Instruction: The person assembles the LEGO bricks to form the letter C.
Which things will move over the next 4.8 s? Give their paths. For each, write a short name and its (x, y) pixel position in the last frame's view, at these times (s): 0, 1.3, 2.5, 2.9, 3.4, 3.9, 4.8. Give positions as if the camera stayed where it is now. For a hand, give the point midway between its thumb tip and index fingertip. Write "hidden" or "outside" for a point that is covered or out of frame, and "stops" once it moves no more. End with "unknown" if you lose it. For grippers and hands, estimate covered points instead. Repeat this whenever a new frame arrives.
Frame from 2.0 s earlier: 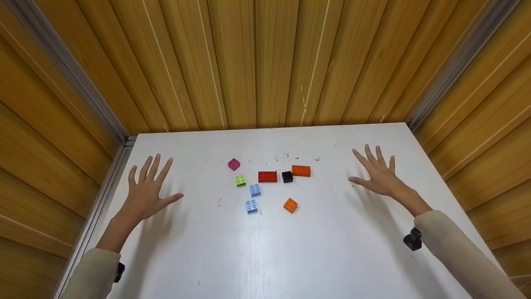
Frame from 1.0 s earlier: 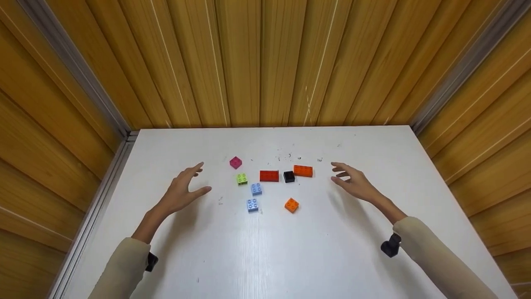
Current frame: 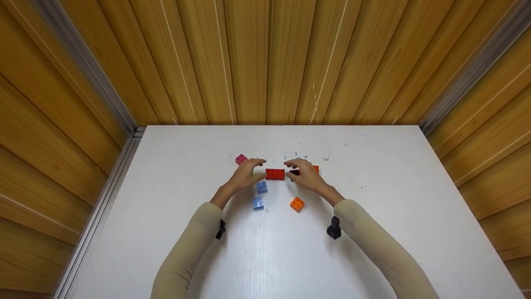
long red LEGO brick: (275, 174) (275, 173) (273, 210) (273, 220) (274, 224) stops
left hand: (270, 170) (275, 175) (273, 213) (273, 223) stops
right hand: (290, 172) (285, 174) (284, 213) (285, 224) (286, 228) (285, 228) (299, 207)

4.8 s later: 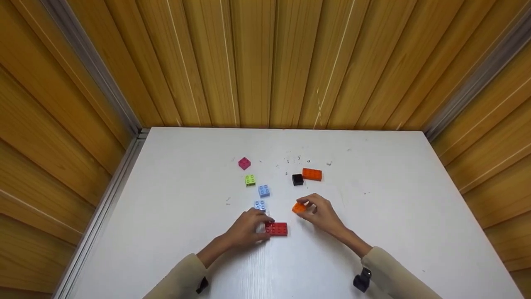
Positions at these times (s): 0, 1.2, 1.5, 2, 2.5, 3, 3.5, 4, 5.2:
long red LEGO brick: (276, 229) (276, 229) (276, 229) (276, 229) (277, 228) (277, 228) (277, 228) (277, 228) (279, 219)
square orange LEGO brick: (300, 208) (300, 211) (294, 216) (290, 225) (289, 226) (289, 226) (288, 225) (288, 225) (292, 217)
left hand: (276, 231) (278, 231) (278, 231) (278, 231) (279, 231) (279, 231) (278, 231) (277, 231) (265, 209)
right hand: (302, 211) (302, 214) (297, 219) (291, 227) (290, 230) (290, 232) (288, 229) (288, 230) (291, 221)

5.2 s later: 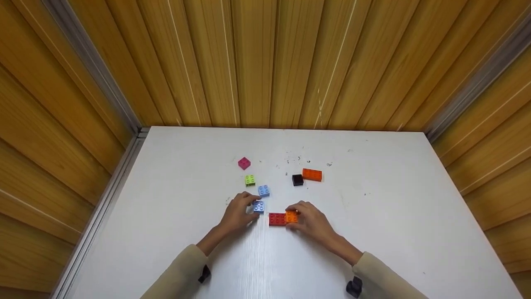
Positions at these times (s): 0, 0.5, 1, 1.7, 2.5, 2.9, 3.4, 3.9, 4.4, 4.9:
light blue LEGO brick: (259, 207) (261, 210) (266, 213) (267, 214) stops
left hand: (264, 210) (266, 213) (272, 217) (273, 219) (276, 217) (278, 219) (277, 219) (275, 216) (250, 187) (253, 182)

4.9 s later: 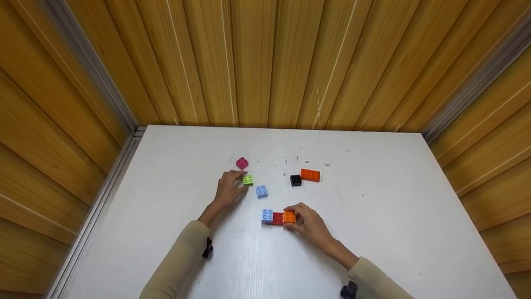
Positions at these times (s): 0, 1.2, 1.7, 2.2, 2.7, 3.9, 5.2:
lime green LEGO brick: (247, 180) (260, 194) (265, 209) (266, 213) stops
left hand: (251, 182) (263, 197) (268, 212) (269, 215) (272, 216) stops

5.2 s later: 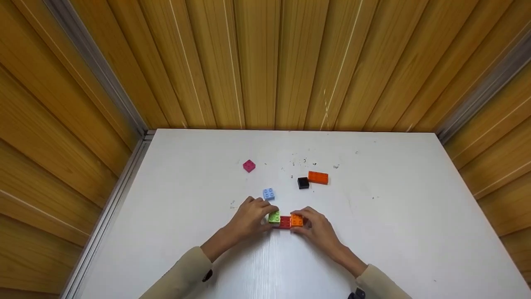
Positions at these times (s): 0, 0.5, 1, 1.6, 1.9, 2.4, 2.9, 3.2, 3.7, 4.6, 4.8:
magenta LEGO brick: (249, 166) (249, 166) (249, 166) (250, 167) (251, 171) (255, 175) (270, 192) (273, 205) (274, 213) stops
left hand: (280, 221) (272, 209) (253, 169) (258, 169) (258, 174) (263, 178) (277, 194) (280, 208) (281, 217) stops

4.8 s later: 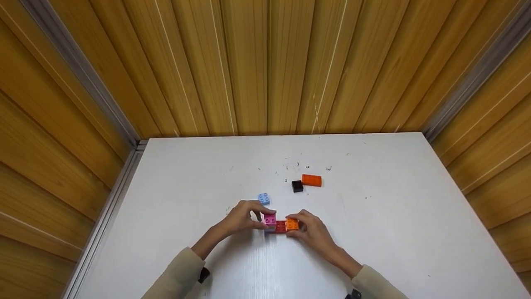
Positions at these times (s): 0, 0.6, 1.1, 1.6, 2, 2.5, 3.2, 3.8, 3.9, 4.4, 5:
light blue LEGO brick: (264, 199) (264, 199) (264, 199) (264, 199) (264, 199) (263, 199) (261, 198) (268, 208) (269, 210) (269, 214) (268, 215)
left hand: (276, 223) (278, 223) (276, 224) (261, 203) (267, 199) (272, 202) (270, 201) (276, 212) (276, 214) (274, 217) (274, 218)

